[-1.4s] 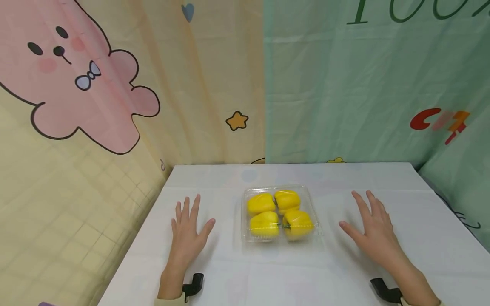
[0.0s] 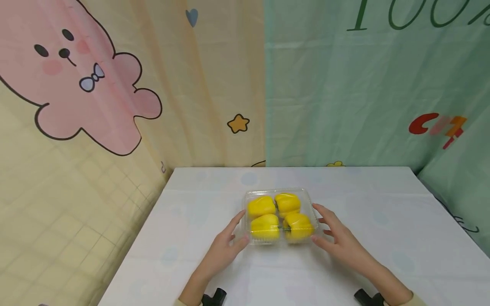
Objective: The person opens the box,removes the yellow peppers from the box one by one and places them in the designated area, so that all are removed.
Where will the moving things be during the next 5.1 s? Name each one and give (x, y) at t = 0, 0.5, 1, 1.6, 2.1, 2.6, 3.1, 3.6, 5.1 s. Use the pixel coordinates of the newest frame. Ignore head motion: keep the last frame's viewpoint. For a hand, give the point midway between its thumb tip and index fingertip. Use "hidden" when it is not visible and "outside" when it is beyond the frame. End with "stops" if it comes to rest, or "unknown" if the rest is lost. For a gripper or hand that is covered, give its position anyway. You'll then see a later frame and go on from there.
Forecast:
left hand: (246, 224) (249, 227) (249, 228) (247, 228) (247, 228) (246, 227) (246, 228) (246, 226) (242, 203)
right hand: (312, 222) (306, 228) (307, 227) (308, 227) (308, 229) (308, 230) (309, 227) (310, 224) (314, 202)

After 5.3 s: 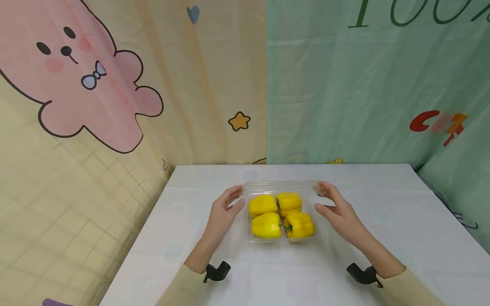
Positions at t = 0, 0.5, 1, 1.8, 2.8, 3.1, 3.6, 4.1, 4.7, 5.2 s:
right hand: (315, 194) (311, 180) (310, 182) (308, 188) (306, 193) (306, 193) (305, 194) (308, 191) (296, 196) (287, 204)

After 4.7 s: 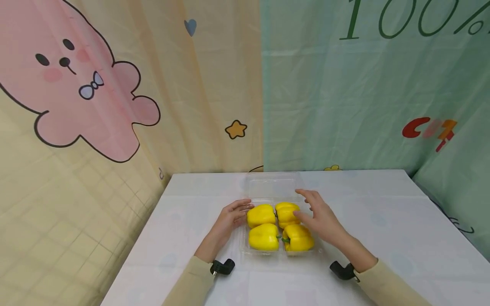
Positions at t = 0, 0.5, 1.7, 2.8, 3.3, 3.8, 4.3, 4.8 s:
yellow bell pepper: (288, 213) (288, 213) (289, 212) (289, 208) (290, 204) (295, 202) (302, 201) (311, 201)
right hand: (293, 202) (285, 210) (279, 212) (282, 208) (288, 198) (292, 195) (299, 193) (308, 192)

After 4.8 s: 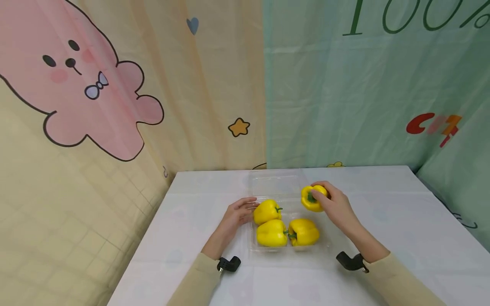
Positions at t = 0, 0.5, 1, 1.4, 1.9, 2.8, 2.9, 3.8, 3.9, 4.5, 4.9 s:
yellow bell pepper: (314, 198) (324, 198) (331, 200) (332, 202) (332, 204) stops
left hand: (252, 205) (247, 204) (246, 213) (246, 220) (247, 223) stops
right hand: (311, 189) (323, 187) (332, 190) (333, 192) (331, 193) (330, 193) (331, 193) (331, 191) (333, 190) (342, 181) (339, 179)

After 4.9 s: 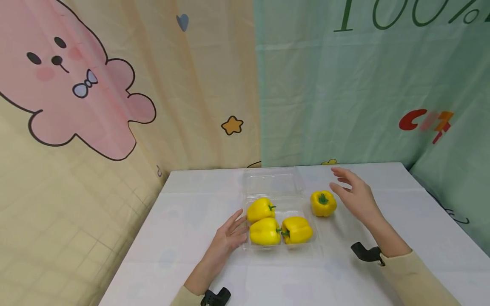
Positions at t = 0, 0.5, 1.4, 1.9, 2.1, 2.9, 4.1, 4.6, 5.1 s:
yellow bell pepper: (297, 230) (297, 230) (297, 230) (297, 230) (294, 232) (295, 229) (293, 223) (294, 219) (302, 218)
right hand: (332, 176) (318, 183) (283, 225) (283, 229) (282, 230) (283, 231) (285, 224) (288, 222) (296, 221)

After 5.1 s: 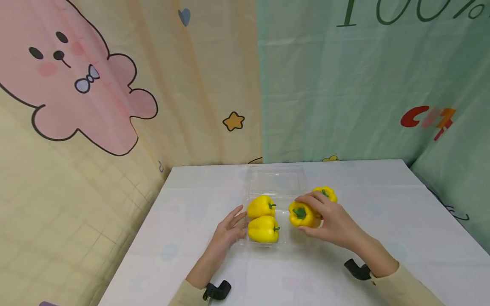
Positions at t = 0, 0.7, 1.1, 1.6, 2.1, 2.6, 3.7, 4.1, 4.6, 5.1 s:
yellow bell pepper: (302, 214) (315, 215) (324, 218) (329, 219) (331, 225) (332, 225) (331, 222) stops
right hand: (296, 217) (312, 217) (321, 220) (327, 221) (329, 226) (329, 227) (330, 225) stops

